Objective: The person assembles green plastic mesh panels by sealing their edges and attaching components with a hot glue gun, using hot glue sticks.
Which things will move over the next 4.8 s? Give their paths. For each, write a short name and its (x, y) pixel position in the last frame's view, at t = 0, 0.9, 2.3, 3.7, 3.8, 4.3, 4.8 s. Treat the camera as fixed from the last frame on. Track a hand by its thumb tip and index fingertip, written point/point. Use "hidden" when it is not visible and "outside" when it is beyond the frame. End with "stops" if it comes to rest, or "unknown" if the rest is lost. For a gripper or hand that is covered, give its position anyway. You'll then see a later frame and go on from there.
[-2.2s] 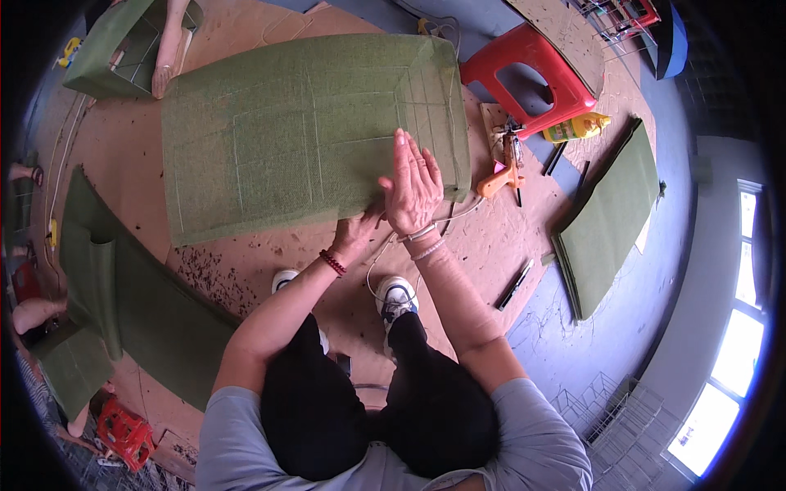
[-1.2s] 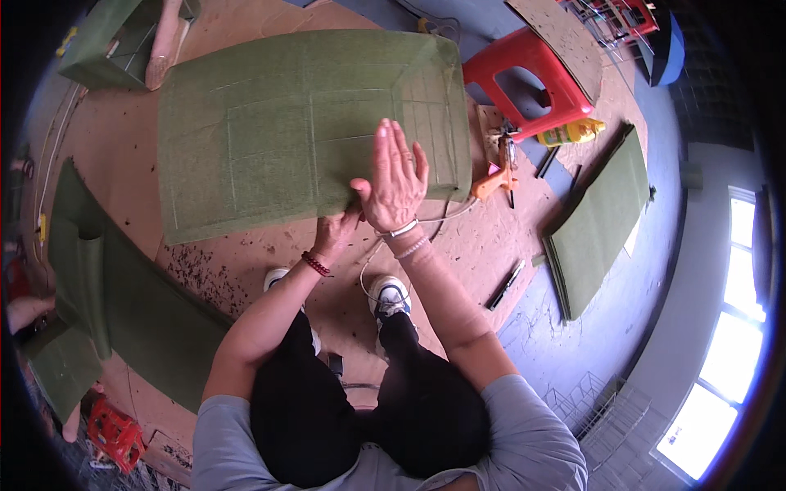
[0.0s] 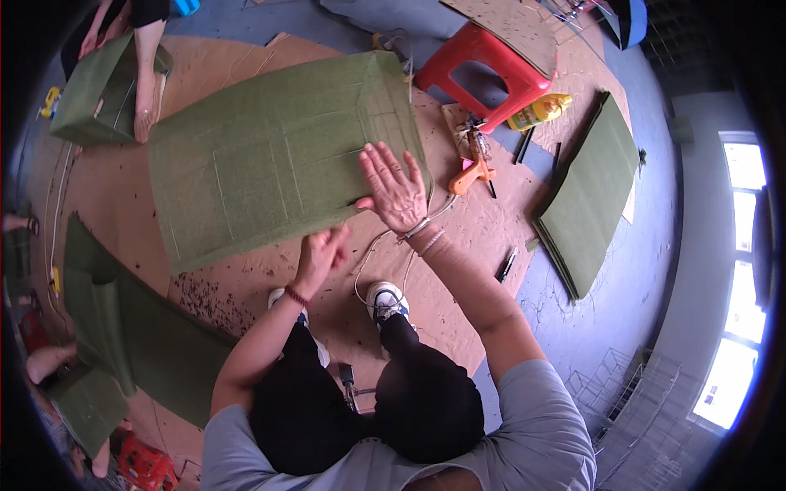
green mesh-covered wire frame box: (285, 157) (292, 146) (276, 153) (311, 145) (313, 148) (321, 147) (326, 149)
left hand: (340, 225)/(345, 242) (349, 204)/(354, 164) (353, 197)/(352, 158) (340, 199)/(348, 159) (340, 199)/(347, 159) unknown
right hand: (355, 205)/(366, 152) (399, 209)/(413, 159) (388, 196)/(399, 147) (406, 191)/(403, 184) (399, 187)/(398, 183) stops

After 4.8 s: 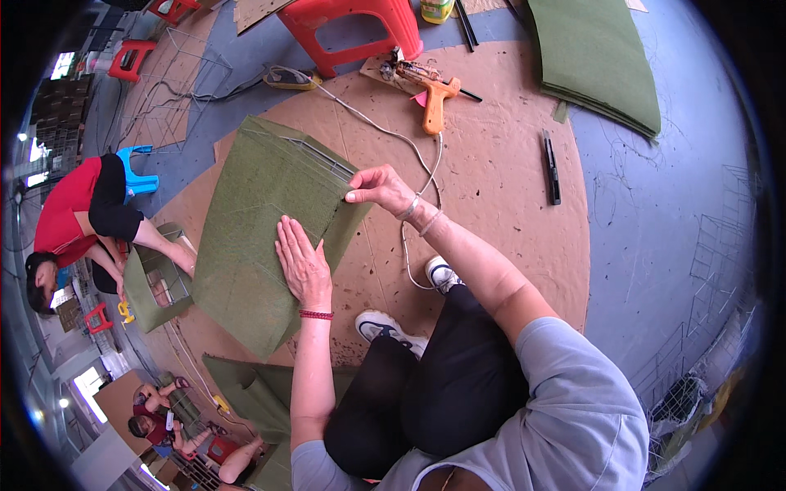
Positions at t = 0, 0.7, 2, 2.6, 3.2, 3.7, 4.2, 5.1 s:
green mesh-covered wire frame box: (270, 231) (275, 228) (265, 237) (270, 225) (278, 215) (293, 213) (285, 217) (263, 217)
orange hot glue gun: (432, 87) (432, 87) (432, 87) (432, 91) (489, 153) (474, 188) (484, 176) (347, 119)
right hand: (347, 198)/(345, 196) (347, 196)/(344, 196) (365, 179)/(364, 177) (424, 108)/(442, 102) (478, 187)/(481, 162) (476, 231)/(461, 198) (481, 203)/(470, 181) (346, 152)/(338, 127)

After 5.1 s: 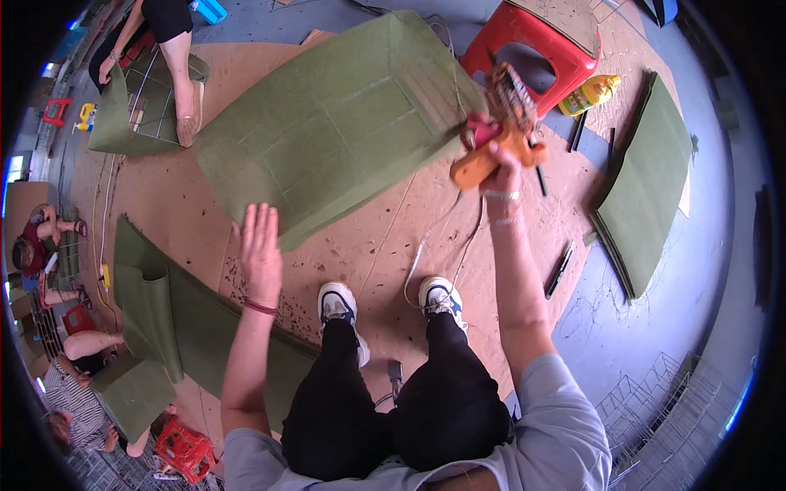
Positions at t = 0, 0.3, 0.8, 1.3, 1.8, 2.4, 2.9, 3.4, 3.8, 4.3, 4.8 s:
green mesh-covered wire frame box: (338, 125) (337, 121) (321, 132) (315, 158) (313, 161) (313, 161) (315, 159) (320, 158) (322, 158) (325, 159) (323, 171)
orange hot glue gun: (510, 126) (517, 181) (443, 232) (435, 223) (442, 215) (438, 215) (439, 213) (452, 207) (457, 203) (468, 196) (481, 192)
left hand: (268, 241)/(271, 211) (313, 219)/(307, 192) (318, 181)/(311, 175) (324, 163)/(313, 161) (320, 167)/(312, 156) (316, 167)/(310, 155) (316, 164)/(309, 154) (315, 163)/(308, 154) (314, 163)/(308, 154) stops
right hand: (489, 147)/(491, 122) (496, 203)/(497, 169) (445, 259)/(433, 240) (434, 248)/(427, 234) (437, 238)/(433, 228) (432, 239)/(429, 230) (432, 237)/(427, 223) (445, 227)/(440, 220) (450, 224)/(445, 216) (458, 213)/(455, 205) (465, 208)/(466, 194)

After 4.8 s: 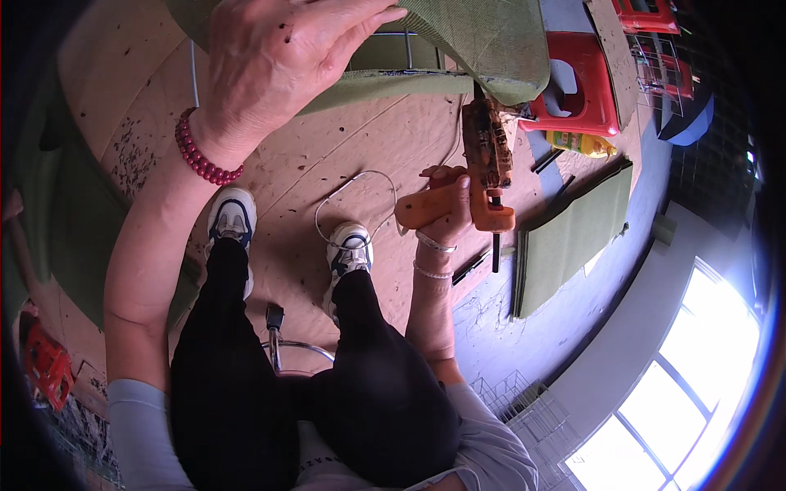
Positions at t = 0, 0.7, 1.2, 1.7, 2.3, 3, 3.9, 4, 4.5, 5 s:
green mesh-covered wire frame box: (393, 34) (378, 58) (383, 61) (384, 60) (365, 51) (349, 41) (333, 39) (329, 40) (327, 40) (311, 41)
orange hot glue gun: (483, 169) (480, 168) (462, 167) (440, 168) (416, 170) (419, 170) (377, 171) (377, 170) (358, 169) (330, 169)
left hand: (390, 10)/outside (393, 14)/outside (394, 14)/outside (391, 14)/outside (324, 4)/outside (276, 4)/outside (270, 8)/outside (272, 7)/outside (269, 9)/outside (228, 10)/outside
right hand: (461, 176)/(462, 162) (466, 174)/(453, 166) (441, 181)/(428, 171) (417, 189)/(410, 174) (395, 192)/(381, 184) (397, 192)/(383, 181) (352, 204)/(345, 188) (356, 201)/(344, 193) (339, 206)/(329, 196) (315, 208)/(310, 191)

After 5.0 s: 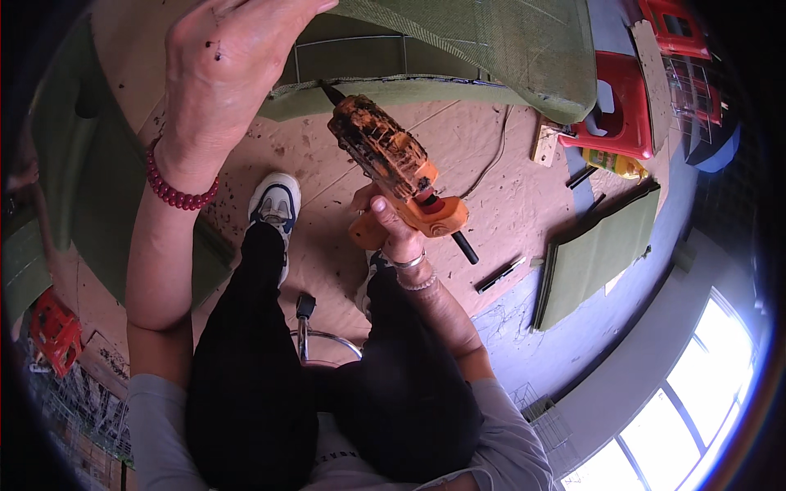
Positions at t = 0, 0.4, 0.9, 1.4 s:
orange hot glue gun: (391, 166) (369, 167) (357, 168) (367, 166)
right hand: (374, 202)/(366, 185) (352, 205)/(348, 189) (339, 209)/(338, 188) (348, 206)/(348, 185)

